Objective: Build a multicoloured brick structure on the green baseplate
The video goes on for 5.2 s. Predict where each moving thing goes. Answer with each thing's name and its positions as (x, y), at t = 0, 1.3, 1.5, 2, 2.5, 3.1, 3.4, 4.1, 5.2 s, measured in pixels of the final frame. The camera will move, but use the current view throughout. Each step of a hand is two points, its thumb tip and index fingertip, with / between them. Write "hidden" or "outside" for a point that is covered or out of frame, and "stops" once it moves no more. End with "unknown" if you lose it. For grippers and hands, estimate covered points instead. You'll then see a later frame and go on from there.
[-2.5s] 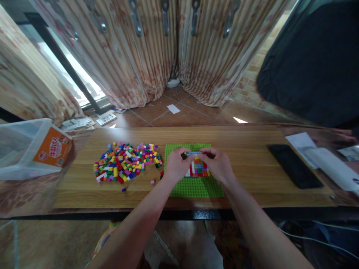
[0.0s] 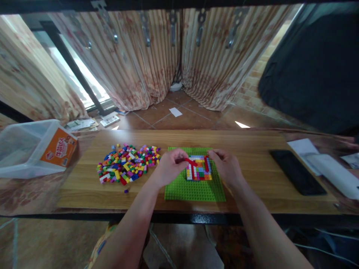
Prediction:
long red brick: (190, 161) (199, 163) (199, 164) (200, 163) (204, 174) (206, 172) (183, 168) (152, 168) (152, 169)
left hand: (188, 164)/(189, 162) (192, 165)/(194, 166) (193, 164)/(195, 166) (193, 164)/(195, 166) (197, 173)/(197, 175) (199, 173)/(199, 175) (175, 168)/(175, 171) (150, 170)/(154, 170) (154, 163)/(155, 166)

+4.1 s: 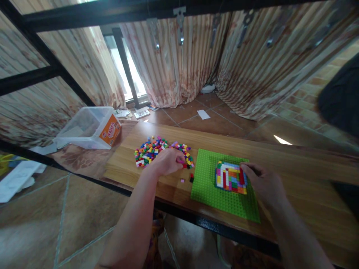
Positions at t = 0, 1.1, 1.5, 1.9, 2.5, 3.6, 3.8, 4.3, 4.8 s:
magenta brick: hidden hidden (215, 166) (227, 167) stops
left hand: (180, 165)/(183, 166) (183, 160)/(183, 163) (214, 166)/(213, 168) (225, 167)/(224, 169) (223, 166)/(223, 167) (225, 165)/(225, 168) (225, 166)/(225, 168) (187, 141)/(187, 141) (164, 139)/(163, 139)
right hand: (242, 166)/(239, 166) (243, 165)/(238, 166) (245, 164)/(239, 165) (242, 165)/(236, 165) (227, 163)/(227, 162) (229, 164)/(228, 165) stops

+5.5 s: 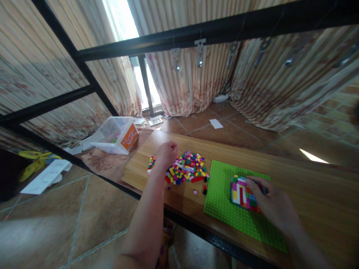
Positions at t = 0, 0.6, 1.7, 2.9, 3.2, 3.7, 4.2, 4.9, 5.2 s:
small blue brick: hidden hidden hidden (234, 177) (236, 177) (234, 180) (234, 181) (236, 185) (236, 185)
left hand: (175, 148)/(177, 148) (159, 156)/(159, 154) (163, 155)/(163, 154) (234, 180)/(233, 181) (241, 181)/(235, 181) (234, 178)/(235, 180) (235, 179)/(235, 180) (238, 182)/(235, 184) (239, 186)/(234, 185)
right hand: (247, 180)/(244, 181) (248, 180)/(245, 181) (263, 175)/(253, 178) (264, 176)/(254, 177) (260, 176)/(251, 178) (255, 177)/(247, 179) (250, 178)/(244, 177) (248, 179)/(242, 177) (247, 179)/(242, 178)

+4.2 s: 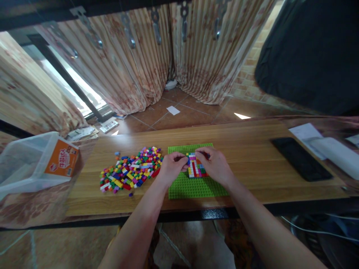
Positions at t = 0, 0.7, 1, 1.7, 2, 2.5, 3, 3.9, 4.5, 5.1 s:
small blue brick: hidden hidden hidden hidden hidden hidden (150, 147) (190, 157) (189, 160) (189, 161)
left hand: (188, 159)/(188, 160) (190, 160)/(189, 163) (192, 163)/(190, 164) (122, 158)/(127, 152) (124, 165)/(128, 159) (122, 164)/(125, 160) (149, 150)/(153, 146) (186, 157)/(188, 157) (186, 162)/(188, 160) (192, 160)/(188, 161)
right hand: (197, 153)/(194, 154) (196, 155)/(193, 155) (195, 156)/(194, 155) (197, 155)/(197, 156) (197, 155)/(196, 156) (197, 156)/(196, 155) (200, 149)/(197, 152) (193, 158)/(192, 159) (190, 165)/(193, 168) (190, 165)/(193, 167)

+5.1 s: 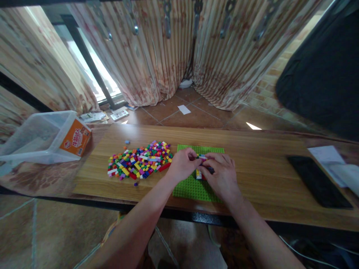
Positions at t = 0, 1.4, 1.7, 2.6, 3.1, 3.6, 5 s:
long red brick: (164, 167) (164, 167) hidden hidden (191, 156) (201, 157) (208, 164)
left hand: (202, 161)/(197, 161) (205, 165)/(197, 163) (192, 158)/(188, 159) (165, 165)/(166, 168) (193, 159)/(189, 162) (204, 163)/(202, 153) (195, 159)/(198, 158)
right hand: (200, 166)/(201, 168) (215, 158)/(214, 160) (213, 158)/(212, 160) (222, 154)/(219, 157) (212, 158)/(209, 157) (201, 161)/(199, 162) (209, 162)/(206, 163)

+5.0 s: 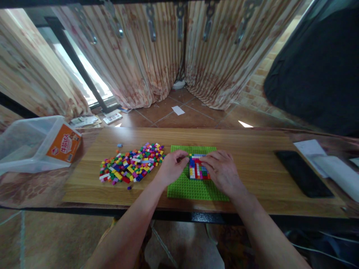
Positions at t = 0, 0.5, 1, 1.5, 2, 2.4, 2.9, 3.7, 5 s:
left hand: (188, 160)/(190, 158) (189, 161)/(190, 159) (191, 162)/(191, 158) (191, 162)/(191, 159) (191, 161)/(191, 159) (195, 159)/(190, 157) (196, 159)/(191, 158) (196, 160)/(191, 159) (119, 147)/(119, 144)
right hand: (202, 162)/(198, 163) (203, 162)/(199, 164) (203, 161)/(199, 161) (203, 163)/(199, 163) (202, 161)/(199, 163) (203, 160)/(203, 160) (205, 157)/(207, 157) (205, 158)/(208, 158) (208, 159)/(209, 161)

